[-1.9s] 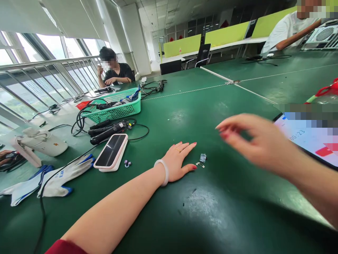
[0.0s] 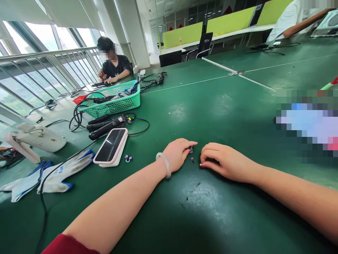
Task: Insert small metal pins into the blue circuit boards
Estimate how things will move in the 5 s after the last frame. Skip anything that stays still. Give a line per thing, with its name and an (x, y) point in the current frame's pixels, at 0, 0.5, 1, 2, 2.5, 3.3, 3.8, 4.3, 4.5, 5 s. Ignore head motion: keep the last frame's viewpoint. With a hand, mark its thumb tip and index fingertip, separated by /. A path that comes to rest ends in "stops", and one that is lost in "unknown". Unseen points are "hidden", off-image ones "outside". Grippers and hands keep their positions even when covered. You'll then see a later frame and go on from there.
small blue circuit board: (191, 150) (191, 147) (197, 154) (189, 145) (193, 152) (191, 145) stops
small metal pin: (192, 159) (192, 159) (192, 159) (192, 159) (192, 159) (192, 159) (192, 159) (192, 159) (192, 159) (203, 165)
left hand: (189, 149)/(197, 144) (190, 149)/(197, 144) (201, 162)/(200, 153) (190, 149)/(189, 143) (198, 158)/(194, 149) (193, 149)/(191, 143) (197, 152)/(191, 145) (200, 154)/(194, 147) (198, 150)/(192, 144) (196, 151)/(192, 144)
right hand: (201, 164)/(204, 166) (202, 160)/(206, 162) (204, 154)/(202, 157) (196, 155)/(197, 160) (201, 148)/(199, 152) (197, 160)/(194, 159) (204, 148)/(199, 147) (206, 151)/(198, 148) (208, 153)/(200, 148) (207, 162)/(206, 164)

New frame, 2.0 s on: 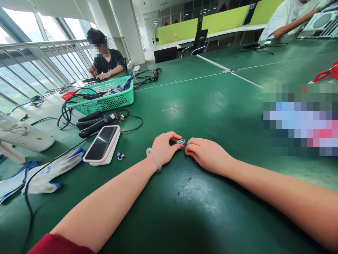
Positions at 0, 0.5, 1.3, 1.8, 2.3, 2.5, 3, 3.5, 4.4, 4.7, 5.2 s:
small blue circuit board: (181, 142) (185, 149) (183, 142) (185, 144) (185, 145) (184, 141) (185, 143) (186, 144) (186, 145) (186, 145) (187, 149)
small metal pin: (196, 161) (196, 161) (196, 161) (196, 161) (196, 161) (196, 161) (195, 162) (191, 159) (193, 155) (194, 152) hidden
left hand: (182, 146)/(181, 141) (190, 154)/(186, 146) (185, 146)/(184, 141) (189, 149)/(183, 142) (191, 151)/(185, 144) (189, 147)/(184, 141) (187, 148)/(184, 141) (188, 149)/(185, 143) (188, 150)/(186, 143) (188, 151)/(186, 144) (190, 155)/(187, 148)
right hand: (188, 152)/(189, 156) (192, 145)/(190, 149) (188, 156)/(185, 156) (195, 144)/(190, 144) (197, 148)/(189, 145) (199, 150)/(191, 145) (198, 159)/(197, 160) (194, 155)/(195, 159) (199, 155)/(196, 155) (201, 148)/(200, 153) (194, 144)/(192, 148)

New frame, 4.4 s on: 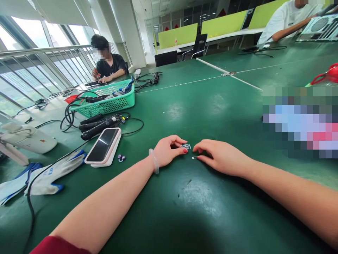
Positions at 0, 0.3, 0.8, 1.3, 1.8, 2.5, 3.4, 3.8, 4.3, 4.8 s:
left hand: (188, 151)/(186, 145) (188, 152)/(186, 146) (190, 157)/(186, 150) (188, 152)/(187, 145) (190, 150)/(192, 144) (140, 135)/(141, 133) (173, 134)/(176, 133) (188, 143)/(190, 140) (182, 138)/(184, 137) (186, 149)/(189, 140)
right hand: (199, 157)/(196, 157) (200, 150)/(200, 155) (194, 146)/(192, 150) (193, 149)/(191, 145) (188, 152)/(191, 149) (201, 141)/(199, 143) (190, 156)/(187, 150) (190, 155)/(185, 151) (189, 157)/(187, 158) (195, 149)/(194, 148)

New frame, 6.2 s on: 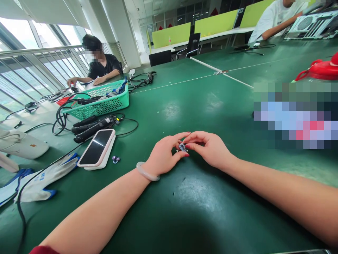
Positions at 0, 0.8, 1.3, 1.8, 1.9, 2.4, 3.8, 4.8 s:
small blue circuit board: (182, 147) (172, 141) (174, 142) (179, 143) (180, 145) (178, 142) (174, 136) (181, 146)
left hand: (188, 154)/(191, 135) (176, 144)/(180, 140) (177, 142)/(180, 137) (178, 146)/(183, 140) (181, 149)/(184, 143) (179, 146)/(179, 140) (178, 139)/(176, 135) (186, 151)/(180, 146)
right hand: (186, 145)/(185, 143) (188, 150)/(186, 154) (184, 153)/(186, 157) (187, 146)/(186, 149) (186, 146)/(185, 148) (184, 151)/(184, 152) (185, 151)/(183, 150) (187, 147)/(185, 150)

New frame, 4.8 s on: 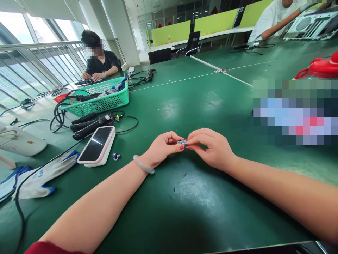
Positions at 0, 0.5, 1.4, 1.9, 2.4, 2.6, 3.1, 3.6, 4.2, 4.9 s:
small blue circuit board: (182, 143) (182, 140) (184, 143) (182, 143) (166, 134) hidden hidden hidden hidden hidden
small metal pin: hidden (191, 145) (188, 138) hidden hidden hidden hidden hidden hidden hidden
left hand: (187, 147)/(181, 142) (186, 144)/(181, 140) (187, 149)/(183, 143) (187, 148)/(184, 142) (164, 135)/(167, 129) (137, 134)/(140, 133) (137, 135)/(140, 134) (140, 132)/(139, 133) (155, 133)/(158, 134) (180, 138)/(183, 138)
right hand: (189, 143)/(186, 146) (190, 147)/(195, 147) (195, 137)/(194, 141) (190, 141)/(187, 142) (194, 135)/(190, 135) (196, 134)/(191, 134) (198, 133)/(192, 134) (198, 134)/(192, 135) (190, 143)/(186, 142) (188, 149)/(187, 151)

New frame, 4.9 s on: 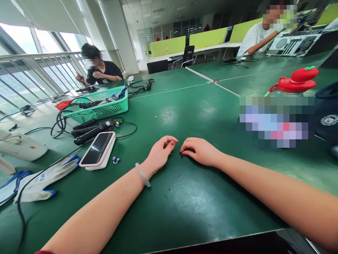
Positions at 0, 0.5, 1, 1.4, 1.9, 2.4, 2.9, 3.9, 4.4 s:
small blue circuit board: hidden (176, 144) (180, 146) (181, 148) (174, 144) (174, 144) (174, 144) (177, 150) (178, 151)
left hand: (175, 142)/(178, 143) (176, 147)/(180, 139) (181, 150)/(182, 140) (181, 153)/(183, 139) (175, 147)/(177, 140) (174, 147)/(176, 140) (175, 147)/(177, 142) (182, 155)/(177, 149) (184, 156)/(178, 150)
right hand: (183, 152)/(181, 154) (186, 144)/(182, 144) (185, 147)/(183, 144) (183, 149)/(184, 144) (186, 151)/(185, 153) (187, 148)/(185, 151) (182, 153)/(182, 155) (182, 147)/(182, 151) (182, 148)/(181, 151)

